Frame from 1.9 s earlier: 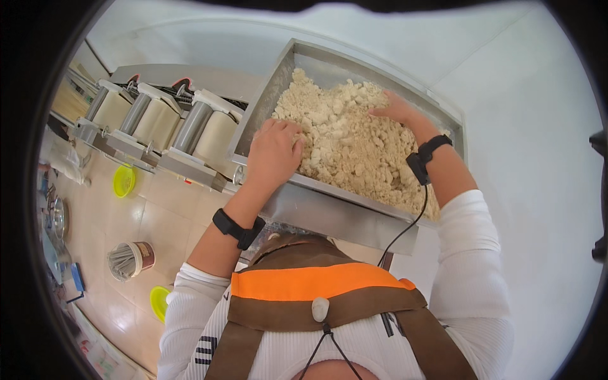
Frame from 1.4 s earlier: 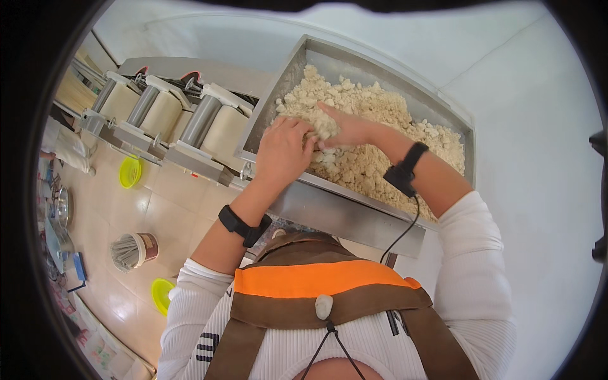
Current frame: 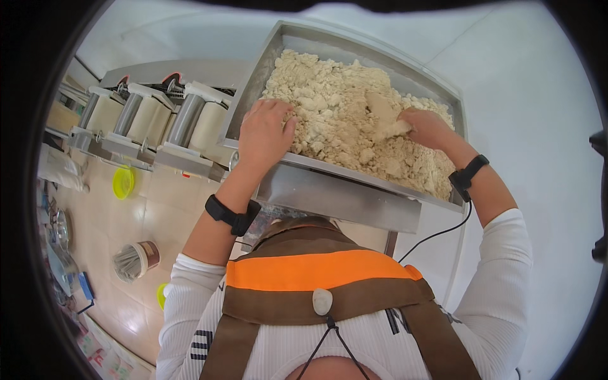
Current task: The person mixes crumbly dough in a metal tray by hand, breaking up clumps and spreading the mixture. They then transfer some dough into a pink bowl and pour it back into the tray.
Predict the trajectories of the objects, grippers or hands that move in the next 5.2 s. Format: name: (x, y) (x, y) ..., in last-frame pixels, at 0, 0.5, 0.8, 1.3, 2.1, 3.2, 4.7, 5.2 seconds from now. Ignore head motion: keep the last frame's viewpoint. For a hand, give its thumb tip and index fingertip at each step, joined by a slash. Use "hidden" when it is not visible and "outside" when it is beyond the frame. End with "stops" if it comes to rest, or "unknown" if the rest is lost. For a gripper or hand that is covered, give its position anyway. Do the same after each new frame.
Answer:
crumbly dough mixture: (350, 122) (358, 127) (358, 127) (358, 127) (356, 122) (362, 114) (355, 123) (353, 119)
large dough clump: (388, 117) (330, 89) (321, 89) (321, 86) (294, 101) (291, 98) (281, 105) (281, 105)
left hand: (293, 120)/(289, 109) (342, 93)/(332, 86) (323, 94)/(312, 82) (323, 100)/(306, 99) (303, 103)/(286, 95) (296, 106)/(289, 96) (279, 106)/(288, 98) (275, 104)/(281, 105)
right hand: (409, 135)/(397, 121) (342, 106)/(347, 87) (342, 104)/(340, 85) (331, 88)/(329, 71) (375, 130)/(382, 99) (336, 138)/(320, 120) (385, 143)/(375, 118) (385, 144)/(383, 127)

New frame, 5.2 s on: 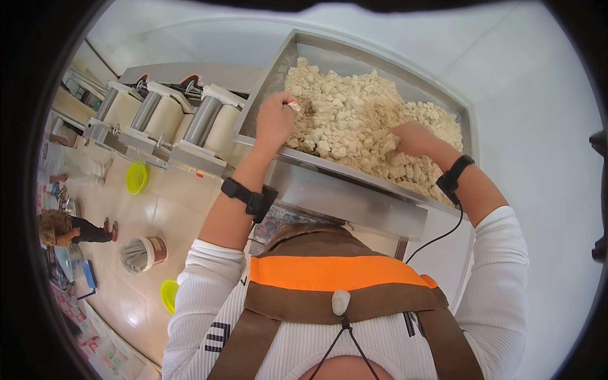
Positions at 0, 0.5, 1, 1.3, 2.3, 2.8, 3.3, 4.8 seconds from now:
crumbly dough mixture: (363, 125) (365, 125) (368, 126) (368, 126) (368, 126) (373, 132) (368, 138) (386, 135)
left hand: (288, 106)/(293, 108) (296, 97)/(296, 95) (316, 108)/(312, 102) (321, 115)/(320, 116) (347, 22)/(346, 29) (317, 58)/(305, 53) (318, 80)/(302, 75) (357, 140)/(369, 133)
right hand: (393, 150)/(391, 134) (392, 133)/(387, 111) (443, 165)/(447, 167) (448, 167)/(447, 167) (451, 169)/(439, 174) (438, 172)/(439, 173) stops

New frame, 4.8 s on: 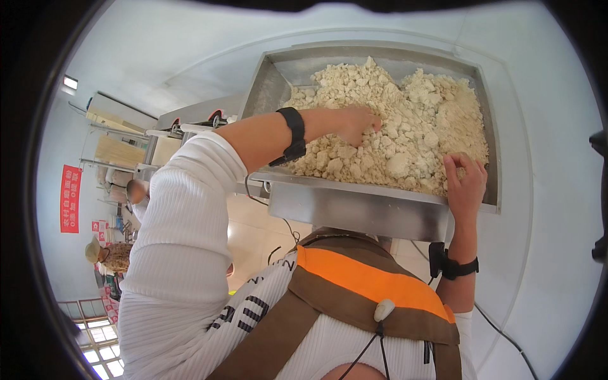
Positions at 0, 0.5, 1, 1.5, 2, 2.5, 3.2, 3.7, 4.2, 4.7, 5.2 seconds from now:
crumbly dough mixture: (391, 125) (377, 129) (376, 130) (383, 127) (380, 128) (369, 128) (370, 127) (364, 133) (366, 124) (363, 126) (356, 127)
left hand: (358, 140)/(371, 129) (289, 111)/(301, 101) (285, 116)/(302, 97) (320, 134)/(335, 125) (329, 156)/(348, 151) (269, 142)/(284, 137) (265, 144)/(281, 140) (270, 142)/(276, 138) (258, 147)/(268, 128) (264, 146)/(268, 130) (264, 146)/(270, 132)
right hand: (447, 157)/(449, 161) (446, 155)/(449, 159) (447, 156)/(450, 160) (447, 156)/(450, 160) (447, 155)/(450, 158) (448, 155)/(453, 157) (446, 157)/(453, 158) (437, 152)/(439, 146) (367, 88)/(379, 64) (334, 129)/(334, 97) (363, 148)/(363, 142)

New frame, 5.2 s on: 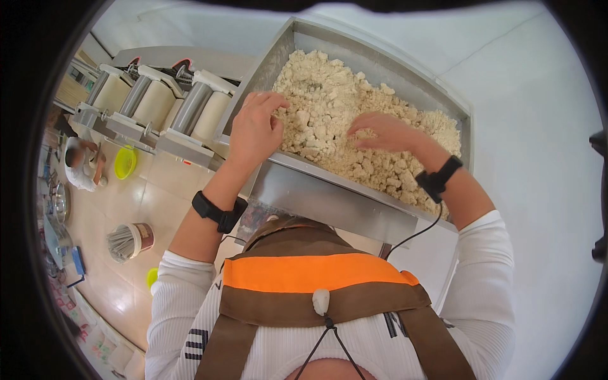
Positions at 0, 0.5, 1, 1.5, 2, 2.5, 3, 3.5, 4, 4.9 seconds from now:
right hand: (361, 151)/(359, 144) (407, 166)/(398, 149) (431, 213)/(447, 174) (366, 172)/(379, 136) (433, 189)/(440, 149) (390, 173)/(396, 129) (350, 170)/(352, 127) (379, 117)/(382, 86) (350, 151)/(348, 119) (319, 93)/(311, 72)

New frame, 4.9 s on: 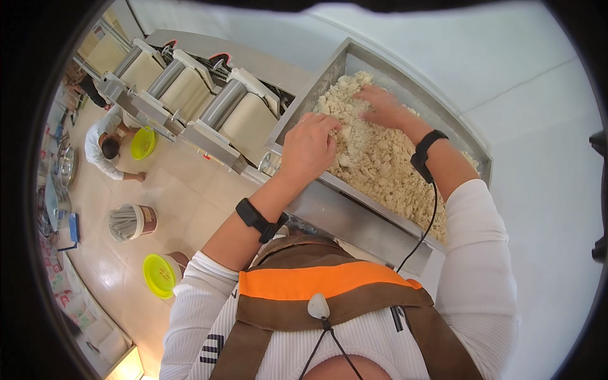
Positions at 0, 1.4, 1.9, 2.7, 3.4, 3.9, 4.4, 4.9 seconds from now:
left hand: (327, 137)/(335, 130) (366, 134)/(362, 118) (366, 131)/(355, 130) (355, 132)/(356, 117) (362, 132)/(362, 131) (357, 133)/(359, 131) (367, 133)/(356, 136) (352, 132)/(356, 126)
right hand: (362, 118)/(357, 96) (371, 133)/(365, 118) (385, 125)/(378, 113) (390, 122)/(380, 109) (400, 135)/(395, 125) (419, 135)/(413, 125) (420, 126)/(416, 129) (414, 130)/(410, 127)

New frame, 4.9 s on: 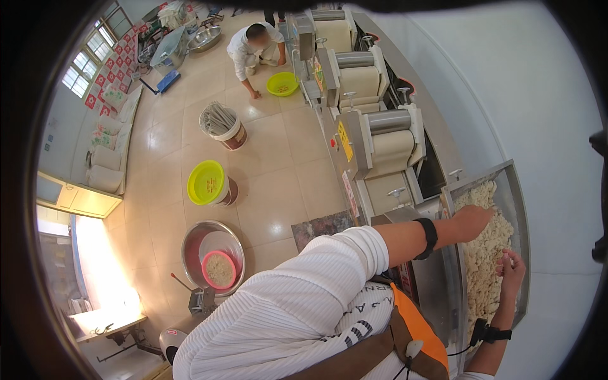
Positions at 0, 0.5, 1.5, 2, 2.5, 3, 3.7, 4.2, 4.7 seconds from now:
crumbly dough mixture: (485, 251) (485, 251) (485, 251) (485, 251) (485, 251) (485, 251) (465, 265) stops
left hand: (475, 225)/(480, 223) (475, 229)/(478, 228) (482, 232)/(479, 229) (476, 228)/(476, 227) (477, 225)/(481, 225) (474, 223)/(477, 222) (478, 216)/(488, 208) (479, 218)/(488, 211) (479, 219)/(487, 214)
right hand: (506, 254)/(504, 250) (506, 256)/(504, 250) (506, 256)/(504, 254) (514, 255)/(509, 270) (508, 263)/(505, 270) (519, 268)/(516, 273) (513, 309)/(508, 312) (504, 304)/(500, 308) (484, 316)/(482, 319)

